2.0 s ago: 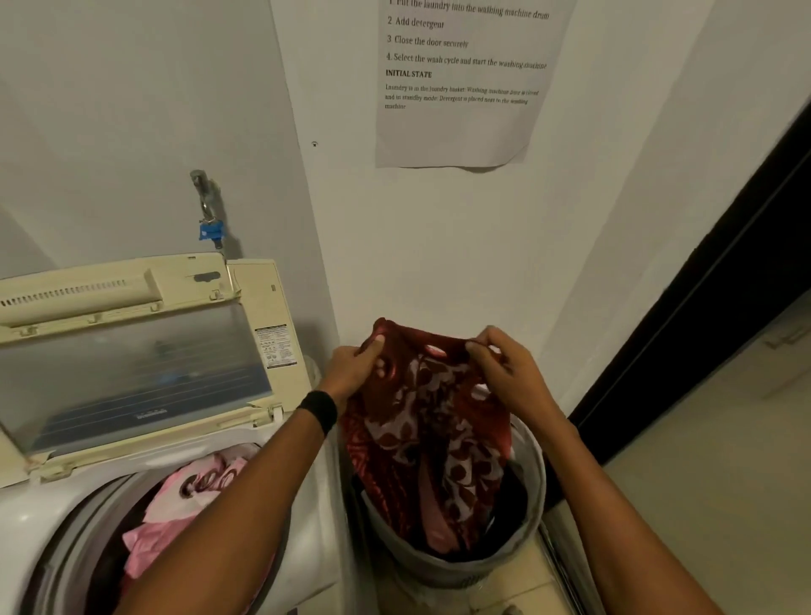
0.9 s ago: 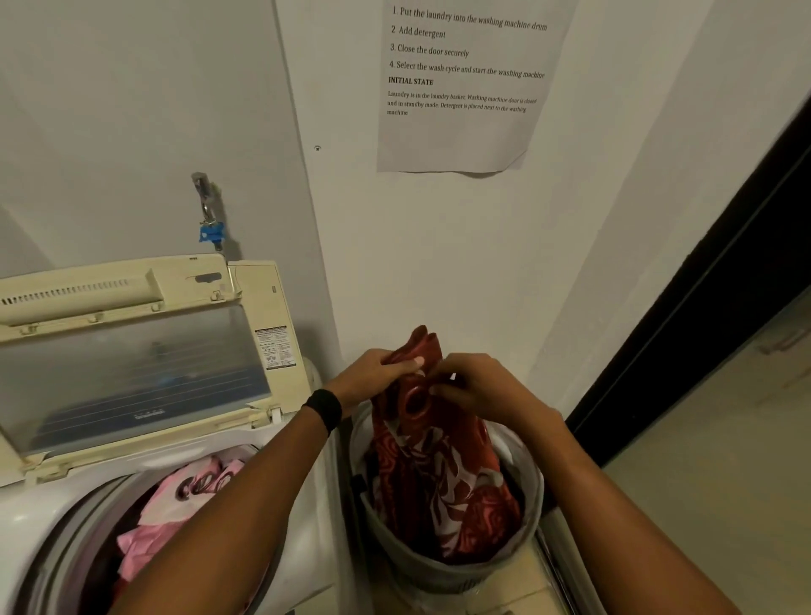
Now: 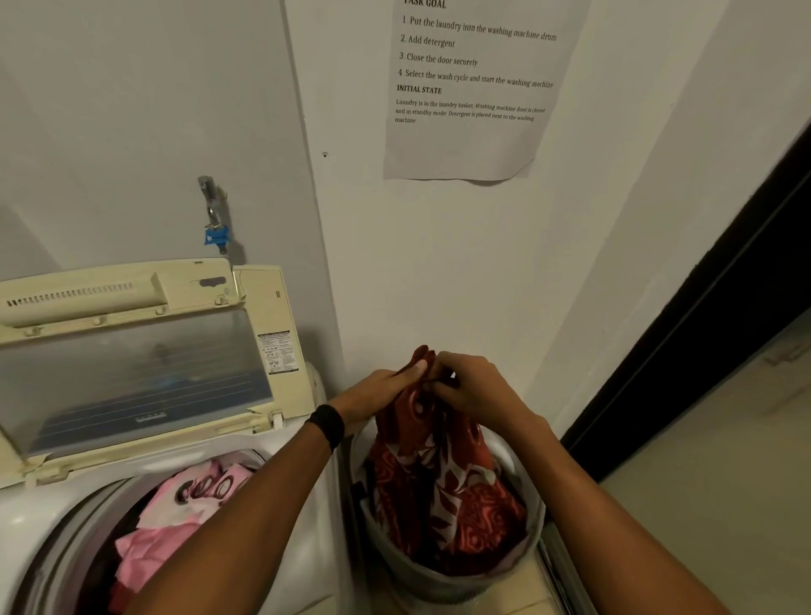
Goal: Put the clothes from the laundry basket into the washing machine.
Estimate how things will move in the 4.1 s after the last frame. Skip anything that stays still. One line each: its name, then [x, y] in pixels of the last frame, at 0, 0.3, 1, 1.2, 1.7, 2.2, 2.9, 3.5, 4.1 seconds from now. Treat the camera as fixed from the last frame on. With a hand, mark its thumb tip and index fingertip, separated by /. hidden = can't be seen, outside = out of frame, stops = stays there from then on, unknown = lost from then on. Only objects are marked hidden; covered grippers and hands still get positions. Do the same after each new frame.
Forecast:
red patterned curtain: [440, 463] [437, 459] [443, 445] [439, 453] [413, 442] [432, 445] [423, 439] [422, 418] [424, 431]
left hand: [425, 362]/[431, 389] [426, 383]/[425, 385] [413, 346]/[415, 364] [415, 345]/[420, 368] [408, 356]/[400, 358] [408, 360]/[409, 365] [415, 374]/[417, 368] [395, 350]/[392, 355] [439, 365]/[426, 349]
right hand: [433, 382]/[435, 383] [429, 382]/[453, 397] [428, 374]/[431, 373] [416, 392]/[420, 388] [442, 418]/[444, 419] [419, 367]/[422, 372] [406, 355]/[415, 355] [441, 359]/[463, 362] [426, 377]/[428, 372]

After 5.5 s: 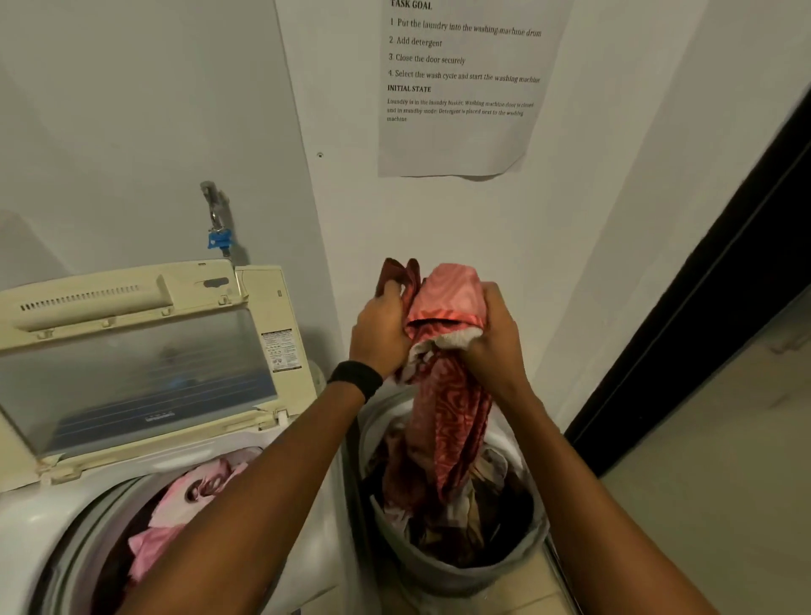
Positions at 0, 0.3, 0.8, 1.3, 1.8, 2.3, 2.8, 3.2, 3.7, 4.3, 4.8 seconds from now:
red patterned curtain: [444, 374] [442, 378] [425, 348] [433, 341] [411, 333] [414, 354] [446, 365] [429, 366] [446, 358] [433, 373] [428, 345]
left hand: [420, 314]/[403, 302] [458, 342]/[430, 309] [399, 278]/[397, 274] [407, 328]/[393, 324] [412, 303]/[411, 307] [375, 298]/[370, 307] [446, 329]/[450, 325] [421, 295]/[424, 296] [393, 322]/[380, 337] [440, 332]/[411, 311] [415, 296]/[402, 297]
right hand: [441, 327]/[461, 302] [438, 308]/[439, 285] [422, 406]/[440, 373] [461, 307]/[456, 288] [411, 347]/[418, 320] [466, 368]/[458, 362] [476, 291]/[460, 286] [458, 334]/[478, 297] [513, 289]/[503, 279] [429, 319]/[432, 290] [453, 391]/[460, 375]

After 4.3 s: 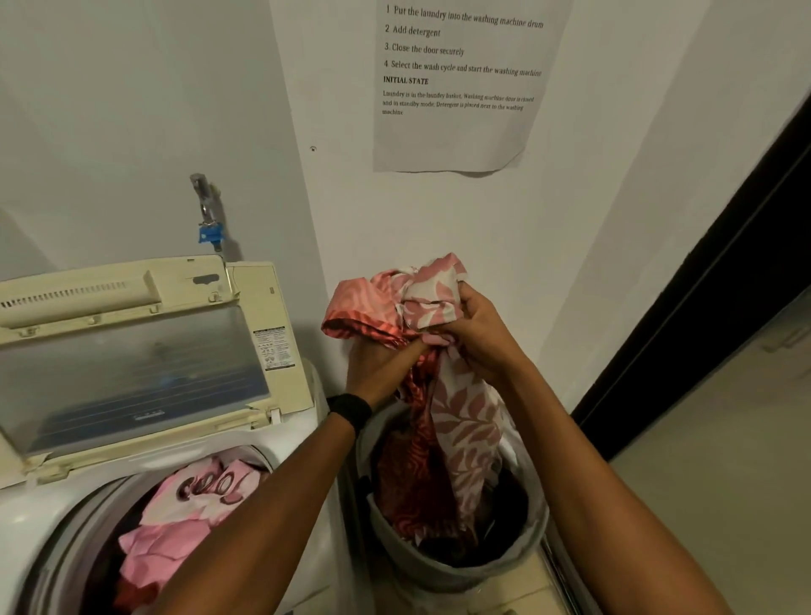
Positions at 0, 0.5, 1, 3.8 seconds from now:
red patterned curtain: [428, 374] [423, 344] [439, 360] [105, 507]
left hand: [435, 332]/[407, 310] [410, 295]/[397, 296] [435, 355]/[434, 336] [111, 516]/[88, 500]
right hand: [424, 319]/[428, 289] [449, 391]/[455, 374] [438, 289]/[445, 275] [198, 461]/[216, 459]

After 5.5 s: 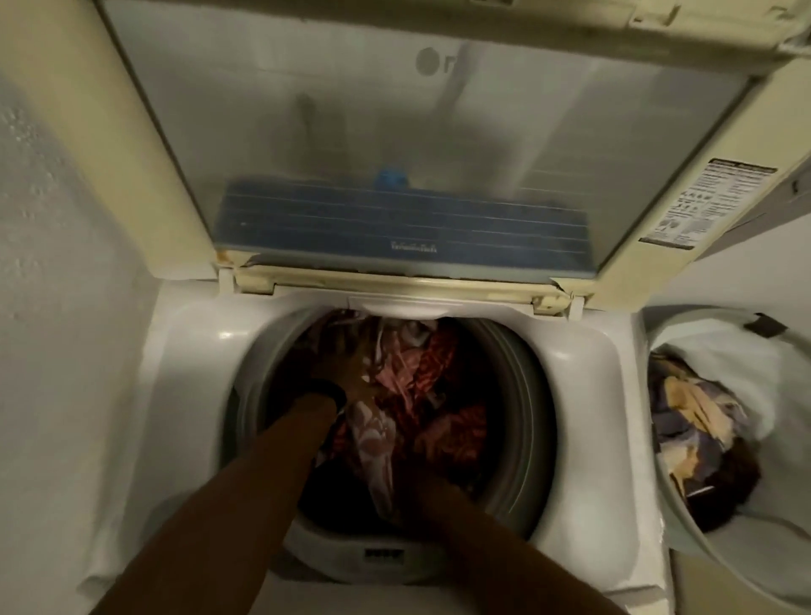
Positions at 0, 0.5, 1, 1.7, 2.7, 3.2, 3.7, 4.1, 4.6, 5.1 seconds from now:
purple, beige and orange patterned sheet: [691, 425] [691, 425] [691, 425] [691, 425] [674, 419] [797, 465] outside outside outside outside

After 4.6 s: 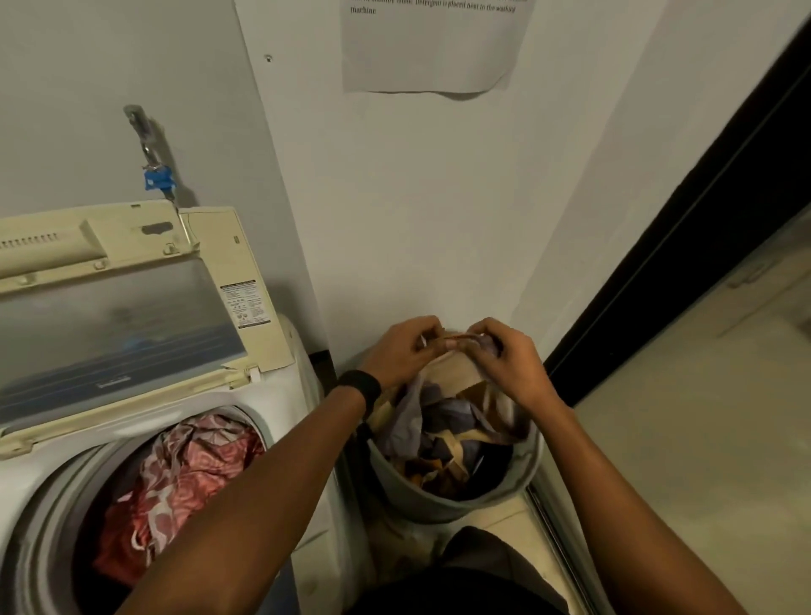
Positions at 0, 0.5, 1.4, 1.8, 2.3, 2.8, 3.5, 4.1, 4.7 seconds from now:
purple, beige and orange patterned sheet: [446, 418] [454, 417] [443, 396] [444, 402] [447, 391] [442, 398] [444, 393] [440, 398] [438, 379]
left hand: [453, 341]/[439, 349] [467, 374]/[460, 369] [403, 327]/[391, 332] [425, 308]/[430, 295] [382, 284]/[387, 295] [387, 278]/[398, 296] [421, 291]/[415, 323] [449, 294]/[447, 290] [435, 271]/[406, 282]
right hand: [463, 340]/[467, 337] [474, 335]/[485, 340] [480, 330]/[473, 320] [436, 319]/[435, 330] [477, 323]/[474, 338] [444, 337]/[454, 344] [451, 316]/[466, 342] [444, 289]/[434, 305] [509, 304]/[491, 321]

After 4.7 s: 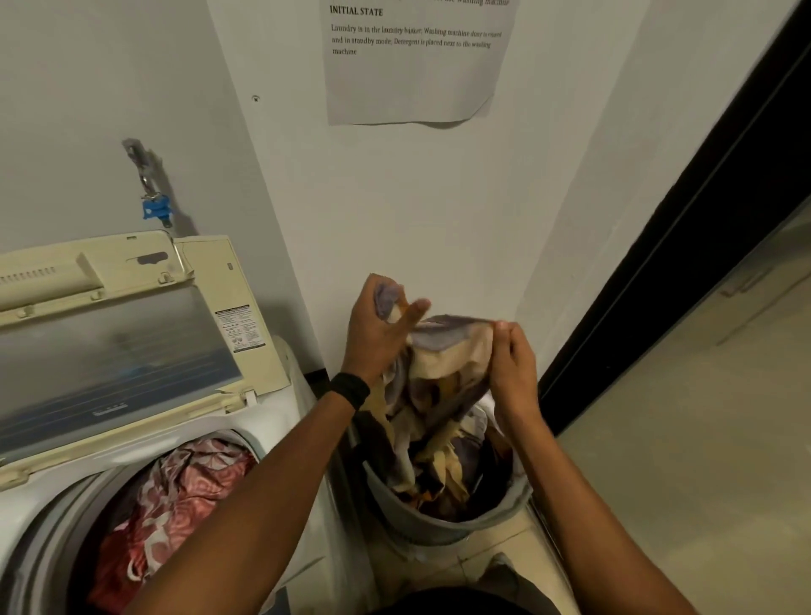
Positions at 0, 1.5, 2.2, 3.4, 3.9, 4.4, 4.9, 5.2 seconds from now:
purple, beige and orange patterned sheet: [431, 399] [419, 405] [441, 373] [438, 381] [457, 357] [429, 386] [430, 365] [443, 337]
left hand: [423, 294]/[395, 305] [410, 266]/[401, 292] [406, 257]/[409, 266] [427, 262]/[423, 286] [359, 233]/[360, 251] [405, 234]/[405, 263] [363, 229]/[364, 256] [380, 227]/[389, 210]
right hand: [498, 324]/[481, 340] [445, 329]/[445, 315] [460, 257]/[460, 274] [433, 261]/[450, 265] [555, 239]/[564, 287] [436, 268]/[447, 259] [512, 315]/[510, 327] [488, 183]/[475, 193]

